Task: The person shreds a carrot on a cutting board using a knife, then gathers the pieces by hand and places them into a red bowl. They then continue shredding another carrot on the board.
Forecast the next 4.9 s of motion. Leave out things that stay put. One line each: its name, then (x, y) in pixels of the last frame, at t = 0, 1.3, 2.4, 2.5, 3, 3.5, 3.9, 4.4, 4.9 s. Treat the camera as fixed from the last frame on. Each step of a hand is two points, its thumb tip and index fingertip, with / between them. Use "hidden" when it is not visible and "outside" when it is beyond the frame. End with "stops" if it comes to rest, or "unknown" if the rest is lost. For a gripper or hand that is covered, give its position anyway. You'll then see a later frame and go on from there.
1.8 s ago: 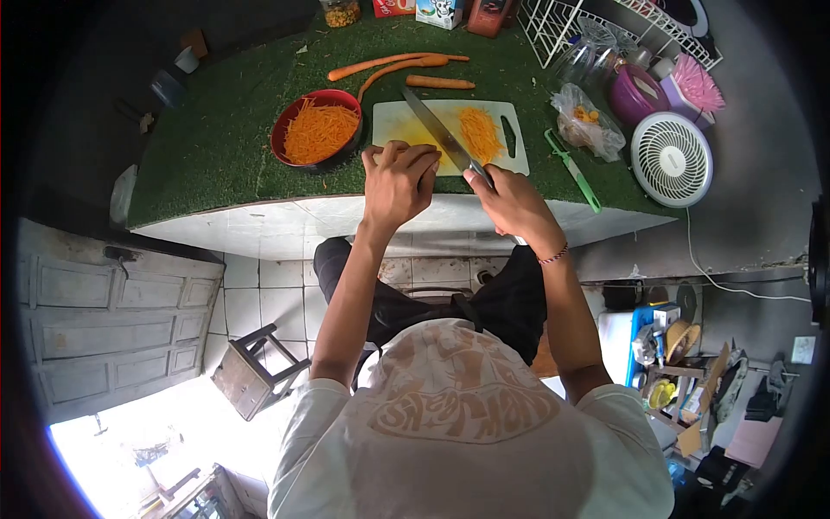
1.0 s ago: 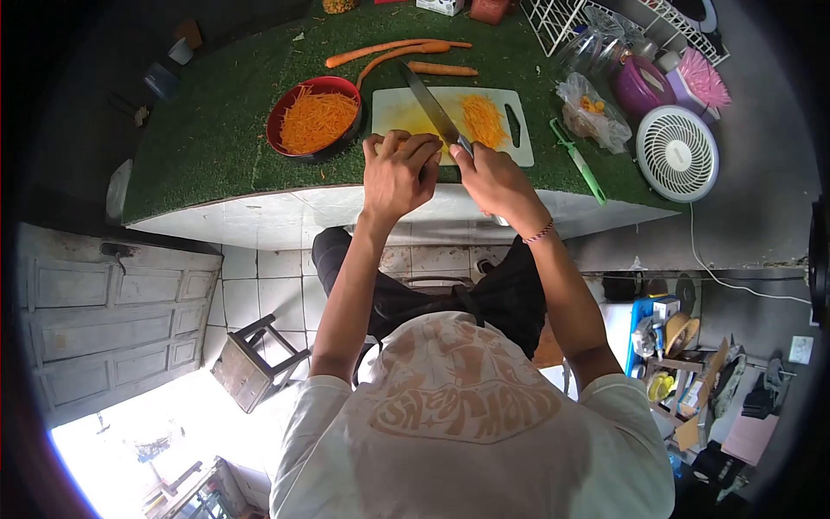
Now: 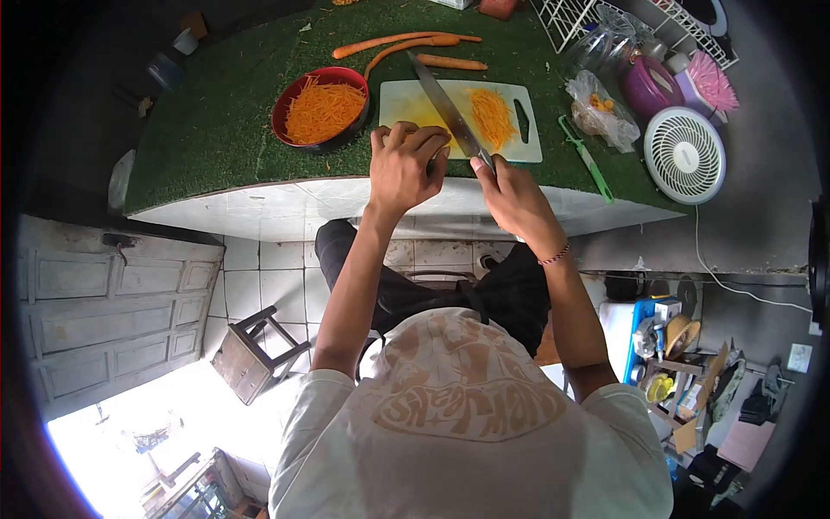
large steel kitchen knife: (458, 125) (453, 118) (448, 122) (444, 112) (453, 129) (455, 118) (450, 132) (491, 121) (488, 123)
small carrot piece: (444, 136) (443, 138) (443, 144) (441, 146) (441, 142) (441, 146) (423, 149) (404, 141) (407, 142)
left hand: (442, 148)/(445, 139) (441, 150)/(444, 140) (441, 151)/(443, 144) (441, 151)/(443, 144) (440, 152)/(442, 143) (442, 153)/(442, 143) (429, 156)/(423, 140) (406, 146)/(405, 130) (400, 142)/(396, 141)
right hand: (470, 170)/(490, 175) (462, 163)/(481, 169) (460, 147)/(482, 164) (454, 142)/(476, 157) (467, 161)/(489, 178) (464, 137)/(478, 171) (463, 149)/(480, 189) (498, 142)/(507, 173) (494, 146)/(504, 170)

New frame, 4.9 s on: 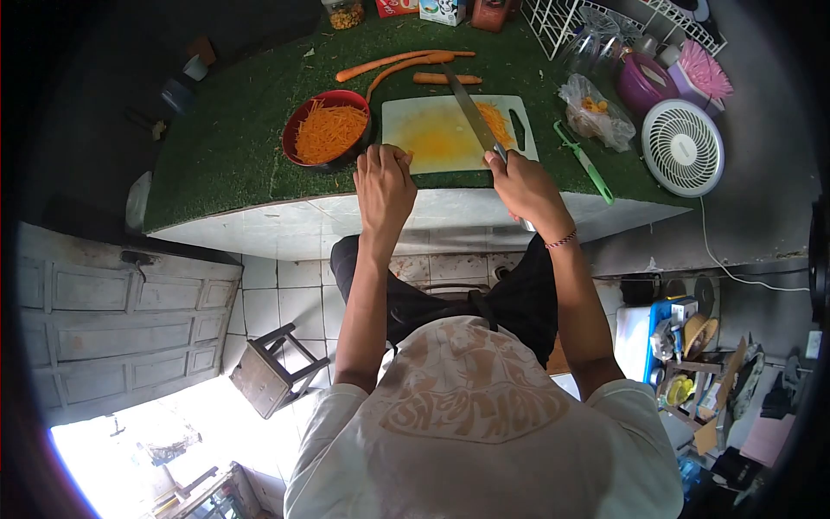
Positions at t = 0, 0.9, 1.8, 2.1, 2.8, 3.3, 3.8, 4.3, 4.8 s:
large steel kitchen knife: (484, 134) (467, 147) (462, 152) (458, 148) (448, 140) (451, 140) (450, 133) (450, 136) (450, 140)
small carrot piece: (409, 157) (438, 150) stops
left hand: (402, 158)/(398, 157) (437, 153)/(439, 149) (438, 163)/(445, 152) stops
right hand: (490, 156)/(502, 178) (480, 170)/(496, 195) (481, 182)/(499, 204) (478, 181)/(497, 199) (458, 167)/(480, 177) (465, 172)/(487, 182) (463, 172)/(483, 181) (465, 176)/(486, 185) (462, 176)/(486, 187)

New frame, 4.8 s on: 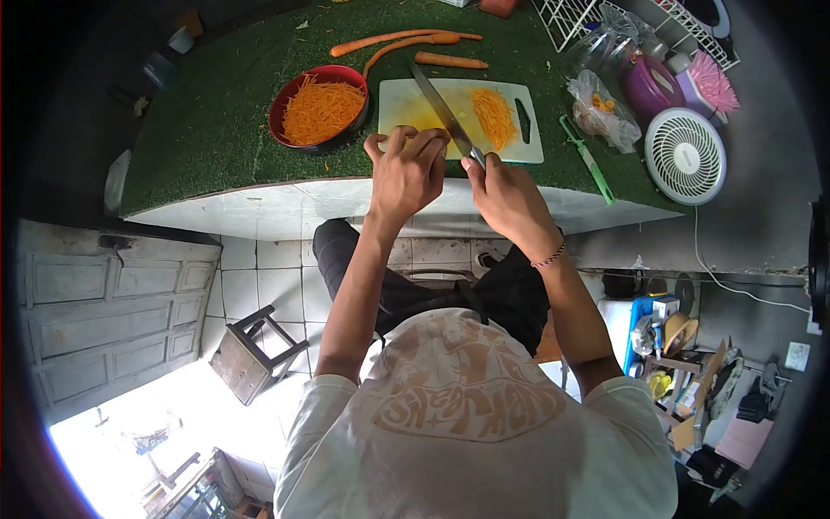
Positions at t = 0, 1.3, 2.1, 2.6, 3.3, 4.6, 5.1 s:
small carrot piece: (445, 136) (443, 137) (443, 137) (443, 137) (430, 149) (407, 146) (412, 145)
left hand: (437, 151)/(444, 142) (436, 153)/(443, 143) (437, 153)/(441, 142) (437, 153)/(443, 142) (432, 152)/(434, 145) (406, 145)/(405, 138) (409, 143)/(408, 141)
right hand: (465, 166)/(487, 179) (455, 155)/(478, 163) (467, 158)/(488, 174) (452, 144)/(476, 162) (477, 154)/(492, 195) (478, 161)/(489, 182) (478, 162)/(489, 180)

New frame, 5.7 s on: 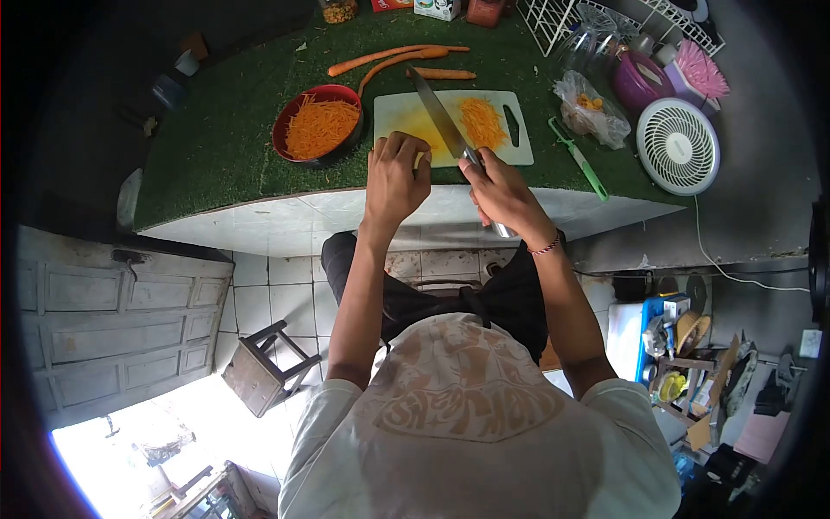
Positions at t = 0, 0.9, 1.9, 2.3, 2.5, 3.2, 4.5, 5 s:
large steel kitchen knife: (453, 138) (446, 144) (440, 134) (438, 138) (433, 132) (437, 139) (480, 132) (458, 129)
small carrot piece: (420, 157) (430, 154) (432, 156) (432, 154) (433, 154) (431, 154) (423, 160) (449, 142)
left hand: (424, 156)/(424, 147) (428, 165)/(432, 151) (427, 165)/(433, 153) (427, 165)/(432, 152) (427, 166)/(432, 154) (427, 165)/(432, 151) (419, 169)/(422, 161) (458, 154)/(448, 116)
right hand: (462, 162)/(468, 171) (462, 174)/(471, 172) (464, 170)/(471, 169) (458, 175)/(469, 166) (447, 157)/(461, 155) (459, 178)/(468, 173) (492, 150)/(498, 172) (487, 181)/(495, 160)

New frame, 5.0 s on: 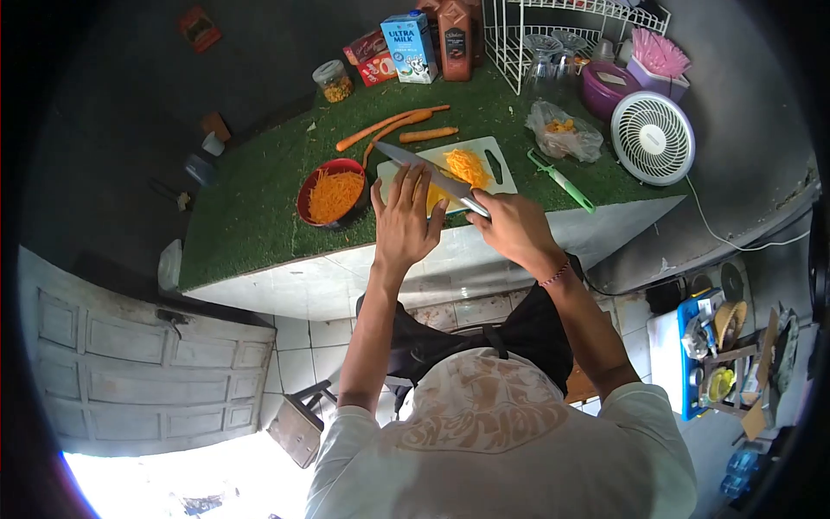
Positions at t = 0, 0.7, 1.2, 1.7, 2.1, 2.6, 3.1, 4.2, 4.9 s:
large steel kitchen knife: (442, 180) (442, 165) (474, 176) (522, 168) (519, 162) stops
left hand: (444, 200)/(430, 171) (468, 199)/(465, 173) (442, 194)/(442, 189) (475, 218)/(471, 216) (459, 193)/(456, 191) (439, 182)/(440, 171) (436, 183)/(435, 177) (436, 181)/(435, 172) (432, 136)/(453, 137)
right hand: (473, 219)/(477, 200) (475, 209)/(481, 192) (491, 210)/(498, 201) (526, 194)/(535, 185) (522, 189)/(531, 168) (474, 207)/(489, 162) (456, 187)/(472, 146) (460, 180)/(469, 143) (444, 149)/(446, 142)

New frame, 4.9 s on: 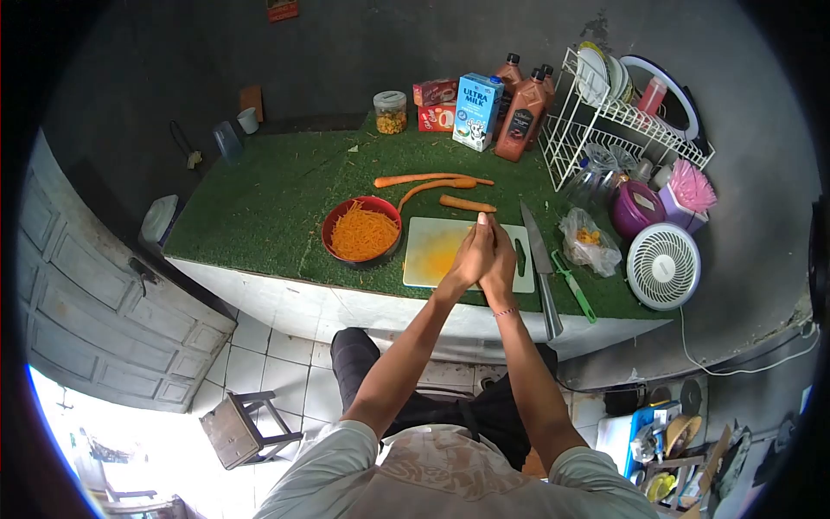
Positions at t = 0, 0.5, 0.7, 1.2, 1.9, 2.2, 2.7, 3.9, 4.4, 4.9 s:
left hand: (480, 213)/(492, 217) (480, 222)/(490, 211) (488, 222)/(495, 208) (461, 205)/(465, 178) (311, 192)/(339, 187) (304, 196)/(340, 183) (319, 189)/(354, 181) (359, 228)/(355, 205) (436, 248)/(443, 232) (467, 253)/(470, 237)
right hand: (485, 229)/(487, 221) (495, 228)/(490, 218) (500, 227)/(495, 216) (463, 204)/(460, 191) (344, 227)/(340, 222) (346, 233)/(344, 227) (363, 226)/(363, 225) (398, 209)/(388, 206) (472, 231)/(474, 234) (502, 245)/(496, 240)

